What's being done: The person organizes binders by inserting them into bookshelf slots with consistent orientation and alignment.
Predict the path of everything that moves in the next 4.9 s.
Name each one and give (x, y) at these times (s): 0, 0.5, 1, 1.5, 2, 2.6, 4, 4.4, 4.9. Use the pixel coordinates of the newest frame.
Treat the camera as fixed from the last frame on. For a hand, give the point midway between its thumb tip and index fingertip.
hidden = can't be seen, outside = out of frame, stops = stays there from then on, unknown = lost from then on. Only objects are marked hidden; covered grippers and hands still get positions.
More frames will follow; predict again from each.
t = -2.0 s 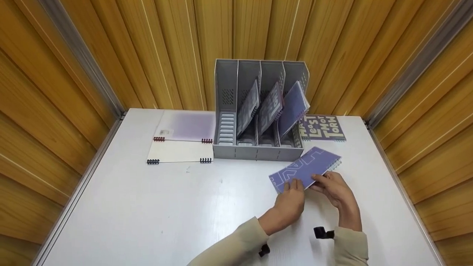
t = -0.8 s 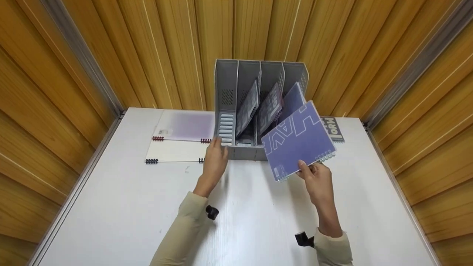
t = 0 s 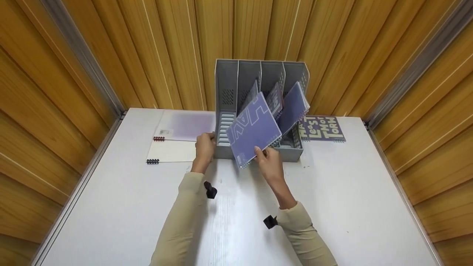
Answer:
purple notebook with outlined letters: (253, 130) (240, 118) (232, 109) (229, 113) (228, 114) (229, 113) (228, 107) stops
right hand: (259, 150) (244, 141) (234, 129) (231, 133) (229, 135) (230, 135) (229, 126) stops

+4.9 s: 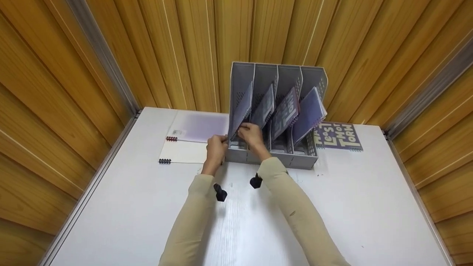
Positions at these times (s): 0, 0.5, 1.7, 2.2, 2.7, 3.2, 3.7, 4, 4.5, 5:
notebook with bold lettering and white back: (337, 136) (337, 136) (338, 136) (342, 145) (349, 170) (347, 191) (346, 191) (345, 192) (346, 193) (335, 199)
left hand: (232, 142) (231, 141) (232, 142) (230, 143) (236, 160) (254, 172) (276, 187) (283, 194) (295, 210) (315, 220)
right hand: (245, 129) (274, 149) (333, 152) (335, 163) (338, 181) (333, 194) (328, 193) (329, 192) (327, 189) (317, 193)

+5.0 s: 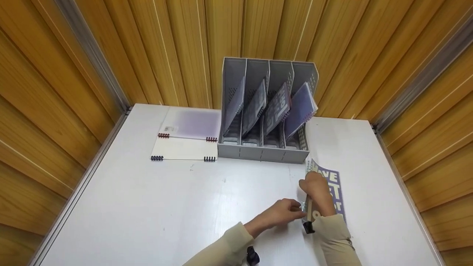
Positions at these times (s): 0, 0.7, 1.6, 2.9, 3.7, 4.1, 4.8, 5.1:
notebook with bold lettering and white back: (326, 192) (312, 194) (328, 163) (298, 136) (262, 125) (247, 113) (233, 112) (233, 108)
left hand: (307, 213) (301, 213) (305, 184) (234, 140) (225, 139) stops
right hand: (309, 187) (309, 183) (328, 177) (300, 159) (266, 152) (249, 139) (233, 132) (232, 127)

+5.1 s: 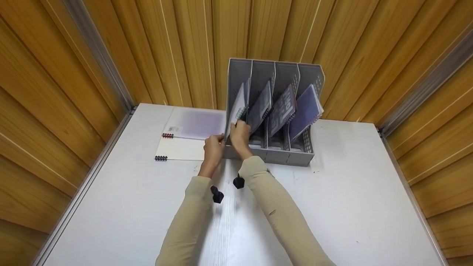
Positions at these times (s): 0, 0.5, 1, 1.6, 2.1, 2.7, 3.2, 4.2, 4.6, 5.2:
cream notebook with black rings: (183, 149) (183, 149) (183, 149) (183, 149) (183, 149) (183, 149) (183, 149) (186, 163) stops
translucent lilac notebook with red rings: (194, 123) (194, 123) (194, 123) (194, 123) (194, 123) (194, 123) (194, 123) (192, 136) stops
left hand: (229, 140) (230, 141) (230, 141) (229, 141) (229, 141) (228, 140) (210, 143) (180, 177) (156, 171) (147, 170)
right hand: (236, 128) (233, 129) (234, 132) (236, 129) (236, 126) (237, 134) (220, 157) (208, 185) (199, 178) (199, 176)

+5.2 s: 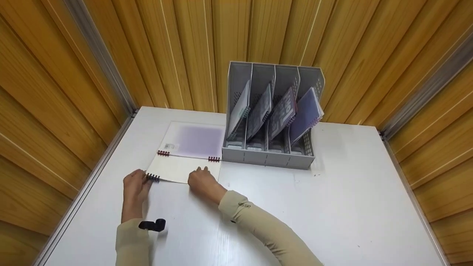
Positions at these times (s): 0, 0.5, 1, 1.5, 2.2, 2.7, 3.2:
cream notebook with black rings: (185, 168) (183, 166) (183, 163) (174, 157) (161, 140) (184, 125) (216, 117)
left hand: (147, 173) (166, 170) (171, 169) (167, 163) (166, 157) (197, 150) (228, 144)
right hand: (200, 179) (200, 183) (198, 184) (194, 181) (183, 172) (193, 162) (217, 156)

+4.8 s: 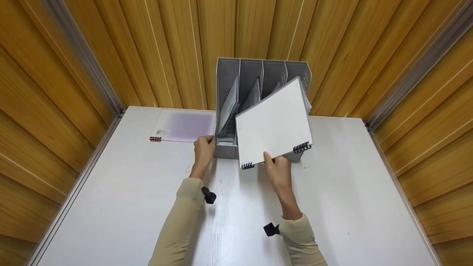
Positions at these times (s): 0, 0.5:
cream notebook with black rings: (274, 125) (294, 126)
right hand: (270, 156) (289, 160)

